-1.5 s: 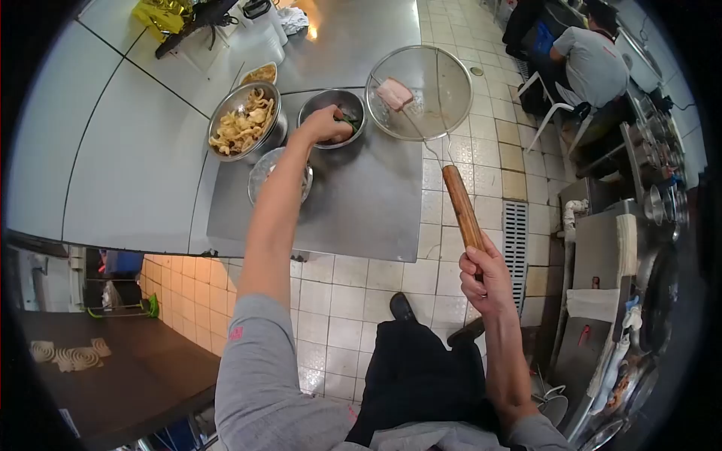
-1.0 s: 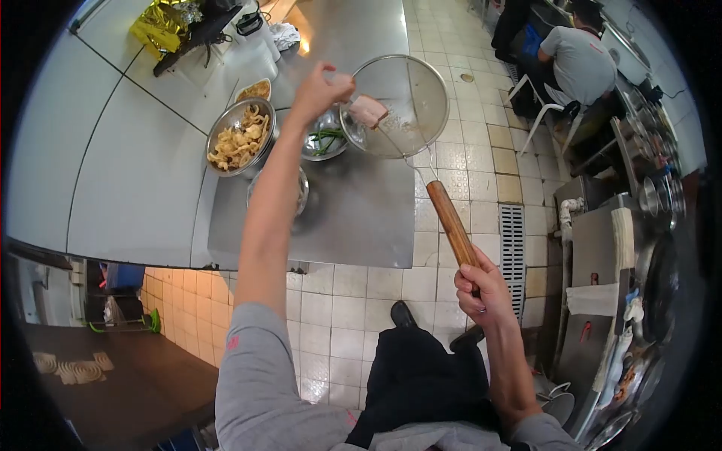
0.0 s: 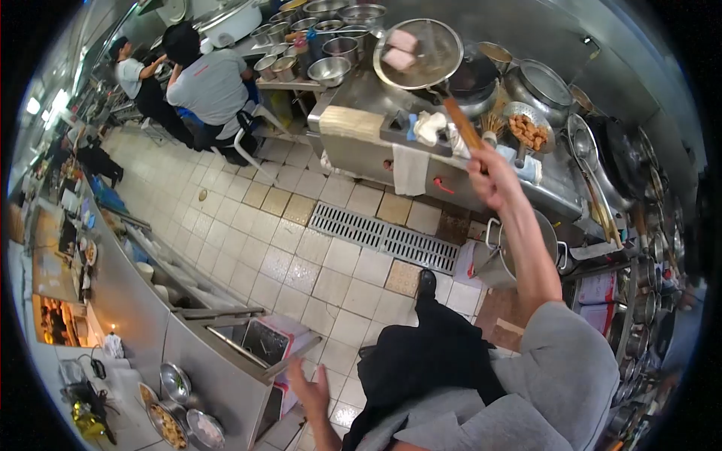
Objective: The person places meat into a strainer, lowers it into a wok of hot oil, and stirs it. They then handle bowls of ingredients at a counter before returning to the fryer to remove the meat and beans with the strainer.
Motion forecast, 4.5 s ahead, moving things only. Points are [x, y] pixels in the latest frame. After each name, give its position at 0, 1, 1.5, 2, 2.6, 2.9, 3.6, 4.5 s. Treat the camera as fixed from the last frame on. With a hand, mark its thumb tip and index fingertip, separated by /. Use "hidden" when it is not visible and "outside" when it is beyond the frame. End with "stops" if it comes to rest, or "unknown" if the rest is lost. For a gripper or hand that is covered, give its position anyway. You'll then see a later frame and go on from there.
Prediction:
wire mesh strainer with wooden handle: [419, 54] [465, 41] [523, 12] [548, 56] [591, 116] [613, 99] [602, 116] [607, 124]
perforated steel skimmer: [526, 127] [526, 127] [526, 127] [526, 127] [532, 128] [539, 100] [449, 56] [532, 106]
batch of golden fried meat chunks: [527, 131] [527, 131] [527, 131] [527, 131] [539, 128] [550, 101] [469, 62] [505, 76]
left hand: [321, 369]/[301, 360] [354, 338]/[346, 337] [343, 333]/[335, 332] [470, 213]/[469, 219] [540, 152]/[539, 154] [548, 137]/[546, 137] [470, 82]/[468, 79] [542, 143]/[540, 143]
right hand: [475, 152]/[470, 144] [487, 80]/[487, 81] [528, 68]/[532, 60] [564, 123]/[567, 110] [589, 203]/[596, 193] [606, 193]/[613, 184] [592, 212]/[598, 202] [594, 218]/[602, 207]

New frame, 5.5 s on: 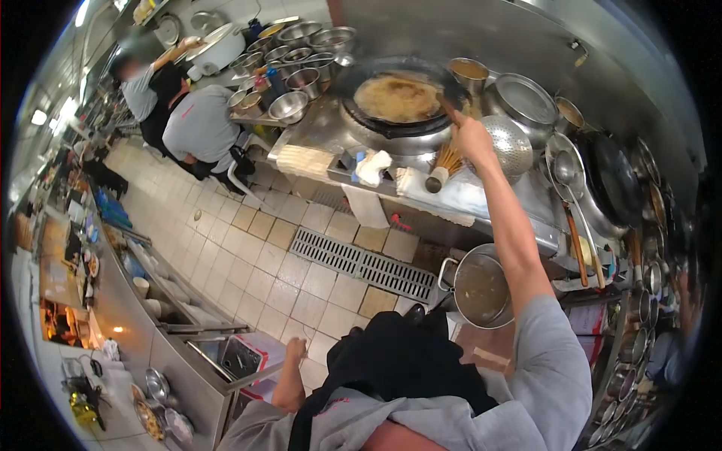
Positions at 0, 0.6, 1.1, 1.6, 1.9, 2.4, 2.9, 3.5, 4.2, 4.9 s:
wire mesh strainer with wooden handle: [411, 83] [400, 80] [392, 82] [379, 80] [383, 74] [418, 69] [404, 86] stops
white cloth: [367, 206] [367, 206] [367, 206] [367, 206] [367, 206] [367, 206] [367, 206] [367, 206] [367, 210] [367, 242]
left hand: [308, 350]/[302, 341] [297, 371]/[294, 368] [291, 378]/[290, 375] [293, 376]/[291, 372] [301, 374]/[298, 372] [298, 369]/[292, 364] [295, 333]/[283, 325] [337, 201]/[338, 210] [357, 200]/[356, 208] [360, 259]/[360, 260]
right hand: [456, 126]/[457, 115] [424, 126]/[429, 118] [417, 134]/[422, 131] [404, 140]/[408, 134] [405, 138]/[411, 131] [415, 117]/[422, 111] [412, 157]/[423, 142] [443, 381]/[444, 385] [366, 416]/[368, 416] [437, 446]/[442, 449]

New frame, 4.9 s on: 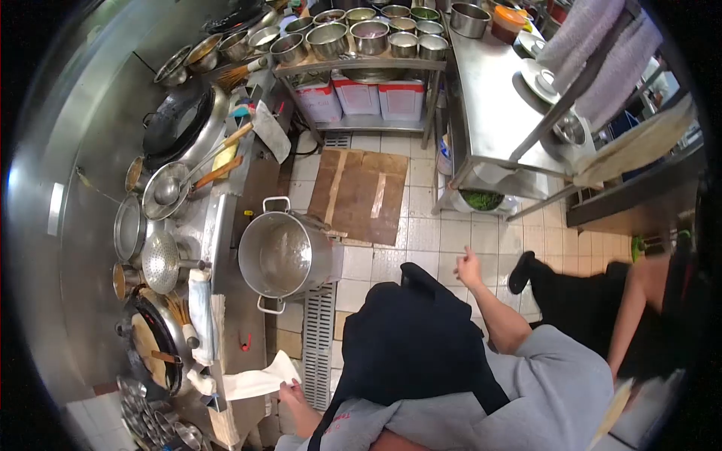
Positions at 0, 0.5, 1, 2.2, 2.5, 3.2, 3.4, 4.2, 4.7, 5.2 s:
white cloth: [262, 380] [245, 372] stops
lavender terry towel: [618, 70] [618, 70] [607, 70] [600, 65] [586, 75] [596, 44] [596, 42] [588, 49] [599, 39] [611, 24]
left hand: [280, 381]/[283, 379] [341, 357]/[338, 355] [325, 197]/[326, 191] [344, 176]/[344, 164] [348, 224]/[346, 214] [339, 327]/[337, 323] [344, 344]/[344, 344] [340, 327]/[336, 322] [473, 140]/[459, 102] [580, 87]/[569, 54]
right hand: [458, 260]/[464, 248] [545, 81]/[571, 83] [612, 62]/[635, 65] [623, 63]/[619, 56] [611, 64]/[608, 52] [600, 42]/[606, 41] [599, 42]/[605, 41] [600, 43]/[611, 45] [601, 42]/[610, 44] [602, 32]/[598, 31]

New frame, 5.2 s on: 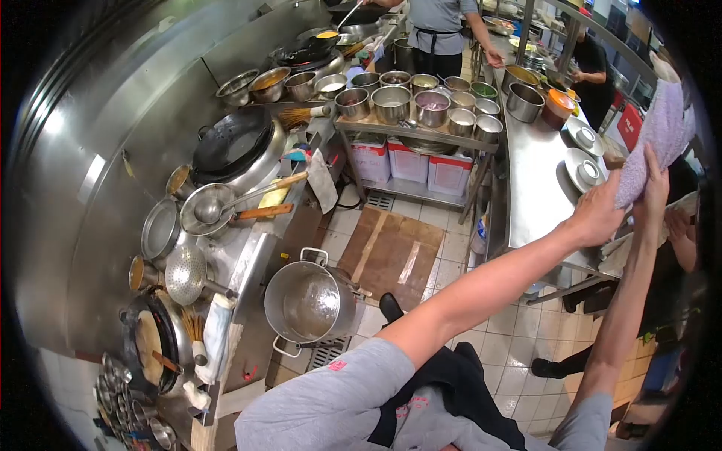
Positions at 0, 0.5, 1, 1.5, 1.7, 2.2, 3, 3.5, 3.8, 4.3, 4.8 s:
lavender terry towel: [657, 141] [645, 179] [636, 184] [617, 170] [620, 165] [611, 150] [620, 154] [610, 137] [610, 138] stops
left hand: [618, 209]/[615, 175] [612, 226]/[607, 201] [604, 218]/[602, 199] [599, 197]/[594, 177] [599, 193]/[595, 175] [590, 179]/[589, 167] [486, 203]/[488, 203] [387, 253]/[384, 251] [404, 238]/[398, 237] [404, 235]/[404, 230] [390, 165]/[417, 171]
right hand: [648, 147]/[643, 143] [655, 141]/[645, 123] [659, 147]/[652, 134] [651, 157]/[648, 153] [652, 160]/[647, 160] [640, 148]/[635, 155] [599, 173]/[601, 173] [591, 160]/[587, 169] [591, 159]/[590, 162] [533, 154]/[524, 155] [529, 162]/[489, 151]

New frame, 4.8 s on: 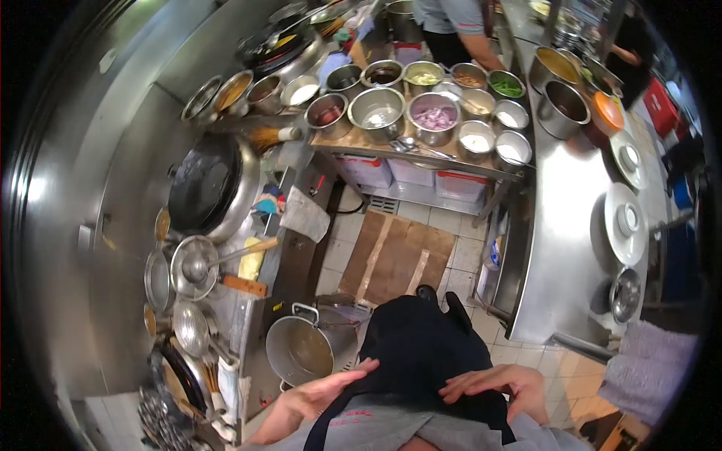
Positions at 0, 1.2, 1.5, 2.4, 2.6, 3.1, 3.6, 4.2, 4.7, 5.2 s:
left hand: [317, 414]/[367, 375] [366, 421]/[355, 412] outside outside outside outside outside outside outside outside
right hand: [512, 419]/[467, 390] [376, 382]/[363, 372] [396, 437]/[384, 429] outside outside outside outside outside outside outside

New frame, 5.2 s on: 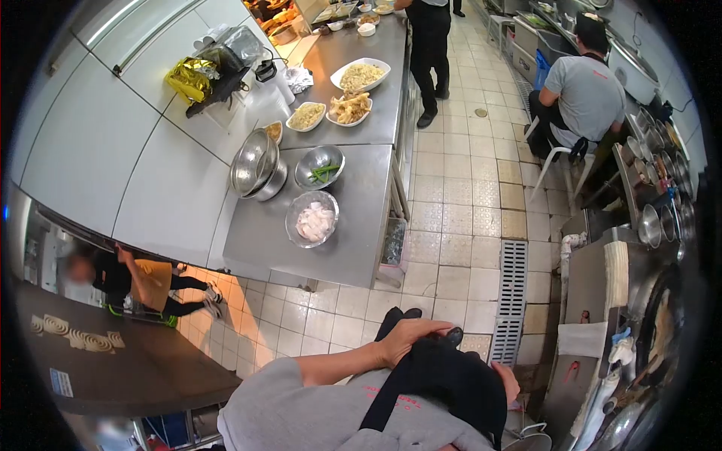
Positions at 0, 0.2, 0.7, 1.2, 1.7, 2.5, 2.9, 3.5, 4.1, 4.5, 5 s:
clear bowl of pale raw meat: [311, 219] [311, 219] [311, 219] [311, 219] [302, 216] [284, 214] stops
steel bowl with green beans: [319, 168] [319, 168] [319, 168] [319, 168] [319, 168] [319, 168] [315, 167] [329, 185] [339, 204] stops
left hand: [438, 350]/[449, 323] [430, 348]/[440, 321] [393, 275]/[399, 254] [351, 233]/[342, 225] [337, 224]/[328, 220] [310, 192]/[318, 201] [311, 182]/[320, 188] [329, 202]/[337, 205] [326, 228]/[335, 229] [327, 224]/[336, 226] [332, 225]/[340, 225]
right hand: [490, 374]/[495, 362] [486, 373]/[490, 360] [486, 370]/[488, 359] [488, 372]/[492, 359] [488, 366]/[491, 355] [488, 369]/[489, 357] [487, 371]/[492, 359] [487, 373]/[492, 362] [485, 370]/[488, 357] [478, 368]/[487, 356] [467, 371]/[475, 358]

